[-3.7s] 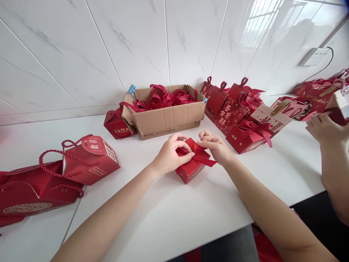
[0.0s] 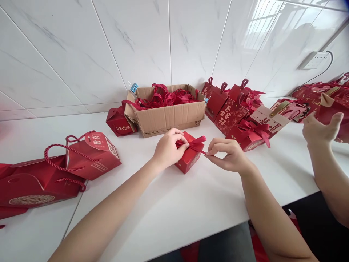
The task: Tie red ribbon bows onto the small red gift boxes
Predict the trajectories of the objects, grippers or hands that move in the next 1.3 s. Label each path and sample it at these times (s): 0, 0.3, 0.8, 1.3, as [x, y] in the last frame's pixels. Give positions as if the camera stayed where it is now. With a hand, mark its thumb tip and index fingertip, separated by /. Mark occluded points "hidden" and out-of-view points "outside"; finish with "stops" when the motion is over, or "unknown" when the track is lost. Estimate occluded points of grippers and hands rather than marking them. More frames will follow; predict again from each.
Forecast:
left hand: [188, 145]/[187, 147] [182, 136]/[178, 136] [177, 150]/[168, 158] [175, 154]/[165, 163]
right hand: [208, 156]/[212, 161] [218, 142]/[217, 142] [188, 145]/[188, 149] [189, 144]/[190, 148]

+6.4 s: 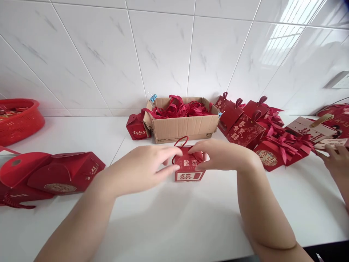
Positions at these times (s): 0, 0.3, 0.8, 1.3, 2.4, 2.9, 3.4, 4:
red gift box with rope handles: [189, 165] [190, 165] [189, 164] [189, 165] [194, 160] stops
red satin ribbon: hidden hidden hidden hidden hidden [227, 62] [231, 167] [220, 165]
left hand: [179, 159]/[185, 153] [176, 159]/[181, 153] [173, 152]/[170, 153] [190, 160]/[181, 157] [195, 174]/[190, 156] [197, 171]/[191, 155] [198, 170]/[191, 153] [198, 169]/[191, 149]
right hand: [198, 167]/[196, 167] [196, 162]/[192, 162] [210, 154]/[213, 152] [198, 160]/[198, 157] [202, 111]/[202, 111] [233, 56]/[233, 63] [235, 179]/[241, 188] [220, 179]/[222, 181]

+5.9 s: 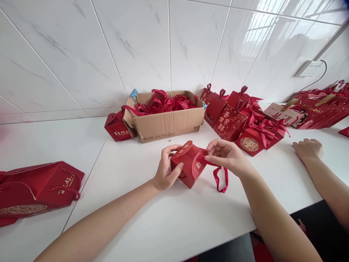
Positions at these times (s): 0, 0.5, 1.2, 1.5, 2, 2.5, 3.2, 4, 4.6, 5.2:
red gift box with rope handles: [188, 164] [189, 165] [191, 168] [195, 174] [197, 178] [197, 186] [196, 192] [192, 191] [183, 185] [179, 189]
red satin ribbon: [218, 171] [216, 170] [216, 176] [218, 181] [221, 188] [220, 190] [175, 153] [171, 145] [203, 178] [202, 164]
left hand: [181, 165]/[179, 149] [183, 166]/[180, 150] [184, 170]/[182, 152] [185, 166]/[187, 160] [184, 160]/[187, 157] [187, 155]/[184, 170] [140, 117]/[155, 130] [128, 111]/[125, 112] [176, 172]/[174, 174] [172, 173]/[161, 177]
right hand: [205, 158]/[208, 153] [205, 161]/[208, 157] [201, 164]/[198, 156] [204, 169]/[201, 169] [201, 164]/[194, 163] [201, 172]/[192, 169] [199, 186]/[189, 169] [192, 179]/[191, 182] [227, 195]/[231, 218] [212, 156]/[210, 163]

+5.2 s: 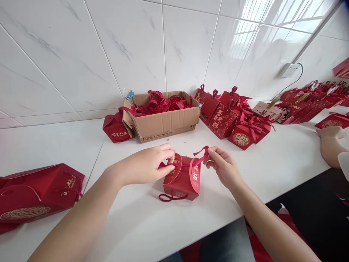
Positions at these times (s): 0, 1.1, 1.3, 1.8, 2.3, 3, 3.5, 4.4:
red gift box with rope handles: [182, 178] [182, 168] [182, 168] [188, 157] [187, 160] [181, 154] [179, 154] [177, 155]
red satin ribbon: [201, 157] [177, 132] [179, 132] [197, 124] [204, 124] [187, 140] [187, 129] [176, 143]
left hand: [174, 165]/[164, 169] [175, 116]/[177, 115] [173, 112]/[174, 109] unknown
right hand: [209, 149]/[207, 156] [177, 132]/[174, 138] [180, 126]/[177, 131] [188, 112]/[186, 119] [191, 112]/[190, 126] [189, 132]/[183, 139] [189, 122]/[183, 131] [203, 134]/[205, 143]

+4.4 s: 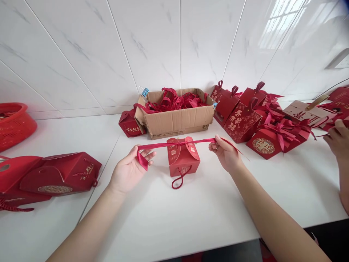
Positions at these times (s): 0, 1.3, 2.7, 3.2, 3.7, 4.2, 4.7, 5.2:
red gift box with rope handles: [183, 156] [184, 154] [193, 160] [193, 160] [191, 165] [191, 166] [192, 168] [189, 174]
red satin ribbon: [183, 143] [182, 145] [193, 151] [193, 153] [194, 156] [192, 156] [193, 159] [206, 170]
left hand: [142, 147]/[140, 149] [140, 151]/[138, 152] [197, 170]/[191, 152] [197, 170]/[191, 155] [194, 178]/[188, 158] [187, 155]/[181, 160] [185, 157]/[180, 162] [183, 165]/[175, 170]
right hand: [215, 136]/[216, 146] [218, 138]/[224, 146] [195, 168]/[193, 150] [195, 168]/[194, 154] [199, 164]/[199, 157] [201, 156]/[200, 158] [202, 156]/[204, 154] [204, 158]/[210, 180]

